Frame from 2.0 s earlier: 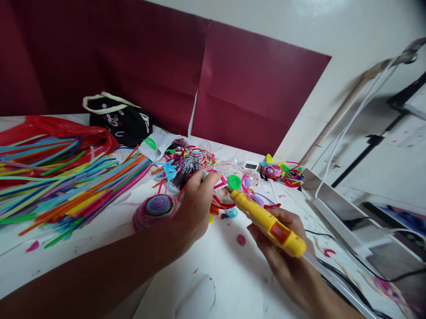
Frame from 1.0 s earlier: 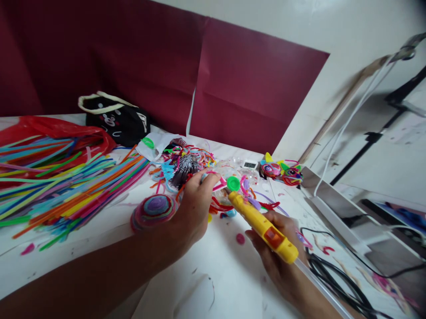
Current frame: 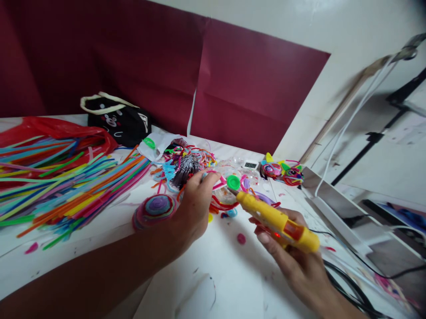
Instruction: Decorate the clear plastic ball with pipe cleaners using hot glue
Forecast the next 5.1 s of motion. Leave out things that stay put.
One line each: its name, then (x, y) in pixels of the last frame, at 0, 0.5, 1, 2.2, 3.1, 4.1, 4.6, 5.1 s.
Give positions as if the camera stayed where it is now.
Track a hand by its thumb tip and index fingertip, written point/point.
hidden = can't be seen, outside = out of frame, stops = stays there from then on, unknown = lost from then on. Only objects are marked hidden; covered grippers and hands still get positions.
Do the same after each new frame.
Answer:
yellow hot glue gun: (276, 222) (254, 244) (250, 244) stops
clear plastic ball with pipe cleaner decorations and green disc: (224, 184) (223, 182) (228, 185) (232, 186) (232, 187) (234, 196) (234, 200) (234, 201)
left hand: (220, 173)/(220, 173) (217, 170)/(218, 164) (224, 175)/(217, 163) (223, 180)/(214, 164) (223, 184)/(216, 164) (230, 189)/(222, 173) (232, 190)/(228, 180) (232, 192)/(229, 182)
right hand: (262, 235)/(265, 220) (257, 258)/(256, 251) (251, 212)/(254, 201) (234, 192)/(242, 193) (235, 195)/(241, 196) (236, 201)/(248, 186) (234, 201)/(242, 182) (234, 204)/(242, 182)

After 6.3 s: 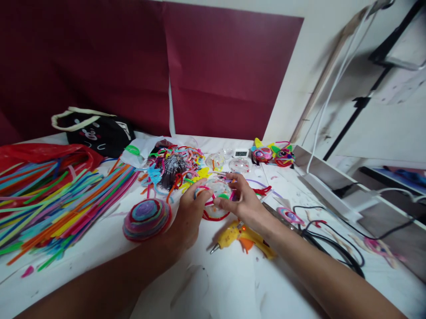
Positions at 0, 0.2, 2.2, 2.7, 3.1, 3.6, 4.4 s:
left hand: (211, 190)/(208, 177) (212, 190)/(208, 177) (204, 181)/(207, 173) (208, 179)/(208, 171) stops
right hand: (214, 202)/(225, 177) (216, 203)/(225, 178) (219, 196)/(230, 173) stops

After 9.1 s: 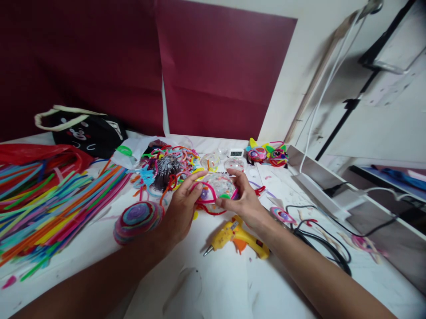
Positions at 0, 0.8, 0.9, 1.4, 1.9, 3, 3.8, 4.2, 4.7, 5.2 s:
left hand: (206, 184)/(206, 172) (203, 185)/(208, 175) (202, 186)/(207, 175) (208, 190)/(206, 175) (213, 194)/(205, 174) (210, 194)/(202, 173) (210, 194)/(200, 173) (211, 194)/(203, 174) (210, 193)/(202, 173) (209, 189)/(201, 172)
right hand: (217, 202)/(228, 172) (215, 202)/(228, 172) (215, 203)/(228, 173) (214, 203)/(228, 172) (215, 205)/(227, 172) (213, 205)/(226, 173) (212, 206)/(225, 175) (212, 207)/(224, 175) (217, 204)/(223, 174) (228, 186)/(229, 170)

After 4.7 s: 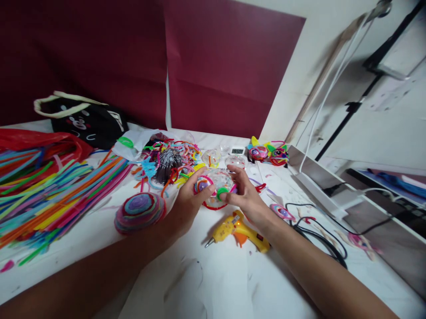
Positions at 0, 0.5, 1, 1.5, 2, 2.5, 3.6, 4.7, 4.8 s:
yellow hot glue gun: (235, 227) (235, 227) (235, 227) (235, 227) (247, 222) (270, 185) (256, 172) stops
clear plastic ball with pipe cleaner decorations and green disc: (215, 188) (215, 188) (213, 184) (217, 185) (215, 183) (217, 186) (221, 192) (222, 195) (222, 195)
left hand: (214, 185)/(205, 166) (213, 181)/(205, 165) (212, 179)/(202, 162) (214, 184)/(203, 161) (213, 185)/(205, 161) (216, 191)/(209, 164) (221, 201)/(217, 171) (223, 203)/(220, 172) (223, 203)/(220, 172)
right hand: (221, 196)/(227, 168) (233, 179)/(233, 164) (247, 220)/(242, 212) (250, 239)/(252, 240) (270, 235)/(256, 216) (276, 208)/(271, 198) (257, 191)/(262, 178) (259, 193)/(254, 170) (259, 193)/(254, 170)

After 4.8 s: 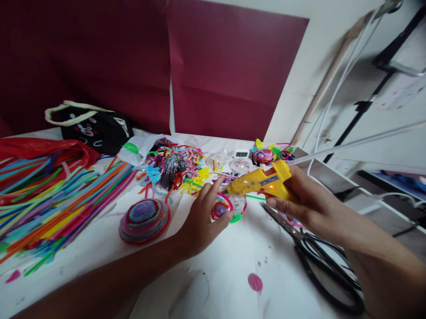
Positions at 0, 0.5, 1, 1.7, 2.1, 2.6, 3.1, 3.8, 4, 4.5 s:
yellow hot glue gun: (264, 182) (266, 183) (269, 184) (274, 184) (277, 184) (284, 218) (254, 249) stops
clear plastic ball with pipe cleaner decorations and green disc: (228, 202) (229, 203) (229, 203) (229, 203) (229, 203) (222, 194) (224, 197) (229, 199) stops
left hand: (230, 211)/(226, 178) (230, 212)/(226, 178) (229, 211)/(224, 178) (230, 212)/(224, 178) (230, 212)/(223, 178) (223, 201)/(214, 171) (225, 203)/(217, 171) (229, 210)/(226, 175) stops
right hand: (269, 201)/(262, 175) (269, 201)/(265, 176) (273, 203)/(270, 182) unknown

